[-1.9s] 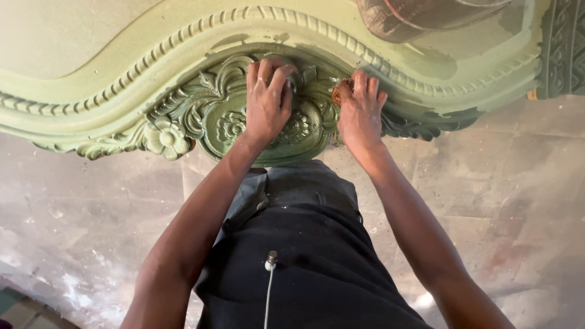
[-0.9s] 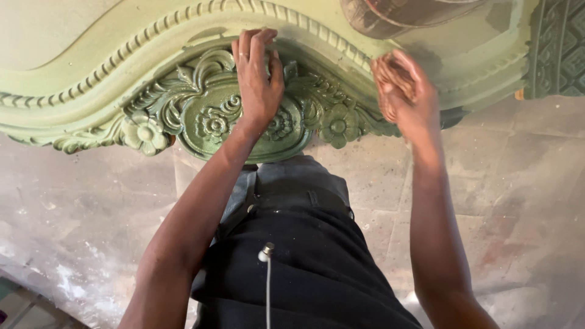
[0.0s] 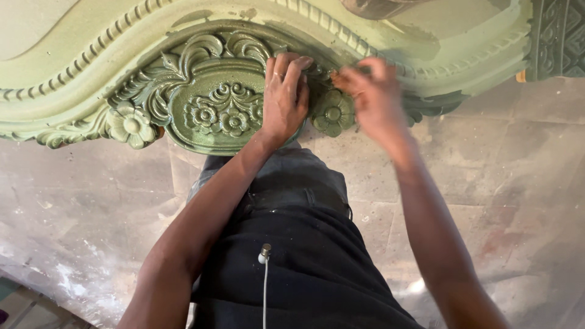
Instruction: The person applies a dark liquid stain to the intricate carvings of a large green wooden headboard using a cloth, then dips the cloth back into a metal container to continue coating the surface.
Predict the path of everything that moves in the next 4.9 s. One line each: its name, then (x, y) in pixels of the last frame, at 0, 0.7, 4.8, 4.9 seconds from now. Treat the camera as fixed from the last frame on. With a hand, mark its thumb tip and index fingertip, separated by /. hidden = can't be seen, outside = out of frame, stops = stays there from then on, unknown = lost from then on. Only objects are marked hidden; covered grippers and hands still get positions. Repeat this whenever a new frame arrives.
wet brown cloth: (341, 80) (367, 99) hidden hidden
metal can with wire handle: (384, 6) (384, 6) outside outside
left hand: (300, 78)/(308, 58) (303, 81)/(311, 60) outside outside
right hand: (366, 94)/(351, 71) (373, 118)/(372, 90) outside outside

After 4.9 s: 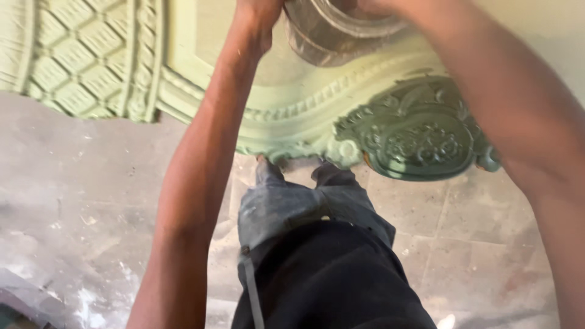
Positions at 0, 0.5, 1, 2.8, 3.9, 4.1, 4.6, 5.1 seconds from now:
wet brown cloth: hidden (387, 36) (450, 141) (367, 183) (374, 153) (357, 158) (362, 158) (362, 165)
metal can with wire handle: (338, 24) (348, 43) (361, 85) hidden hidden hidden hidden hidden
left hand: (283, 5)/outside (294, 55)/(292, 27) (311, 119)/(300, 99) unknown
right hand: (337, 9)/outside (378, 54)/(373, 37) (436, 152)/(446, 124) (373, 202)/(360, 191) (378, 169)/(369, 155) (363, 178)/(354, 158) (365, 181)/(354, 166) (371, 178)/(362, 162)

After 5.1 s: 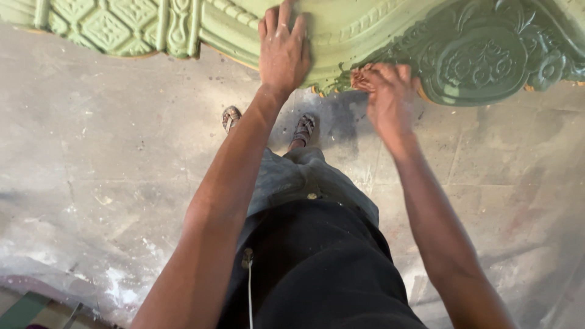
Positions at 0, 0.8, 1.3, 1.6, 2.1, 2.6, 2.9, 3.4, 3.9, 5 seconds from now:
wet brown cloth: (362, 80) (325, 83) (348, 81) (341, 89) (361, 96) (322, 77) (334, 69) (293, 80) (331, 80) (446, 13)
left hand: (305, 35)/(303, 17) (245, 28)/(252, 4) (246, 29)/(251, 5) (245, 29)/(251, 5) (245, 29)/(250, 6) (245, 27)/(249, 7) (245, 26)/(249, 3) (245, 27)/(247, 2) (243, 26)/outside (253, 30)/(267, 1)
right hand: (373, 94)/(362, 75) (334, 105)/(326, 86) (349, 105)/(340, 85) (353, 114)/(340, 91) (360, 115)/(359, 99) (321, 101)/(310, 82) (336, 96)/(326, 70) (299, 96)/(294, 74) (327, 82)/(331, 59) outside

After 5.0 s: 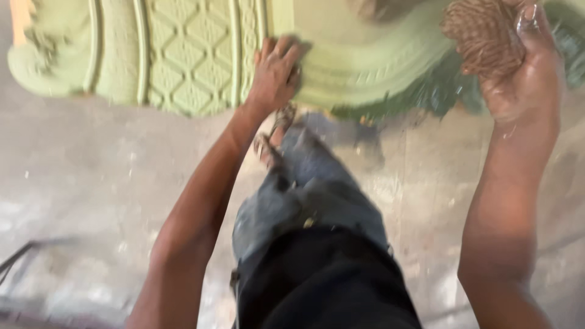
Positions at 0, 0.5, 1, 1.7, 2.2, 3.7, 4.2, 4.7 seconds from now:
wet brown cloth: (483, 37) outside outside outside (439, 34) (435, 16) outside (450, 20)
metal can with wire handle: (382, 7) outside outside outside outside outside outside outside
left hand: (294, 74)/(304, 48) (364, 0)/outside outside outside outside (393, 68)/outside (408, 60)/outside (411, 53)/outside
right hand: (522, 7)/outside outside outside outside (433, 55)/(424, 31) (438, 2)/(427, 1) outside (463, 49)/(446, 14)

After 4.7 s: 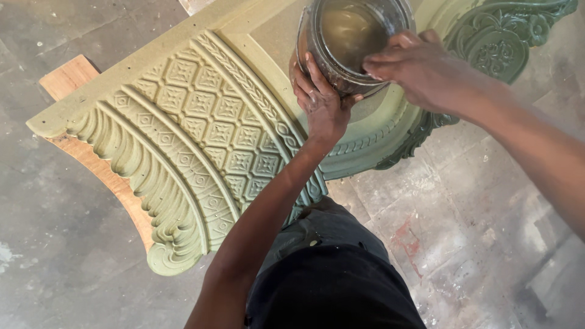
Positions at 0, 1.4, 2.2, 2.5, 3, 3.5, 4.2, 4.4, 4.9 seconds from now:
wet brown cloth: (377, 66) (394, 54) (217, 95) (211, 88) (206, 83) (191, 66) (194, 74) (252, 128) (172, 44)
metal can with wire handle: (352, 42) (367, 21) (331, 19) stops
left hand: (364, 97)/(306, 57) (339, 78)/(304, 32) (152, 111)/(137, 98) (153, 111)/(136, 97) (149, 109)/(134, 97) (147, 109)/(133, 98) (151, 105)/(135, 91) stops
right hand: (405, 80)/(370, 63) (409, 78)/(391, 47) (225, 100)/(216, 88) (211, 86)/(201, 70) (208, 90)/(196, 75) (200, 71)/(186, 60) (214, 92)/(189, 72) (265, 146)/(244, 122) (180, 47)/(177, 39)

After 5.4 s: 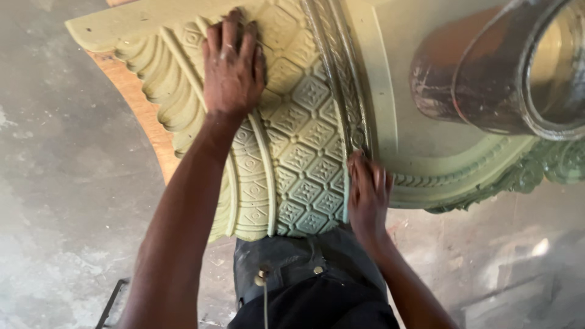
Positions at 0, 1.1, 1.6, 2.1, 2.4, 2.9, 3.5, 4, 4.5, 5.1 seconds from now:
wet brown cloth: (356, 158) (383, 188) (387, 194) (390, 204) (387, 179) (394, 188) (395, 204) (381, 200) (400, 192) (416, 208)
right hand: (354, 172)/(355, 151) (379, 186)/(378, 172) (386, 198)/(386, 186) (387, 211)/(388, 196) (384, 187)/(387, 175) (391, 201)/(390, 186) (394, 210)/(395, 196) (375, 208)/(374, 200) (401, 212)/(409, 194) (413, 218)/(418, 203)

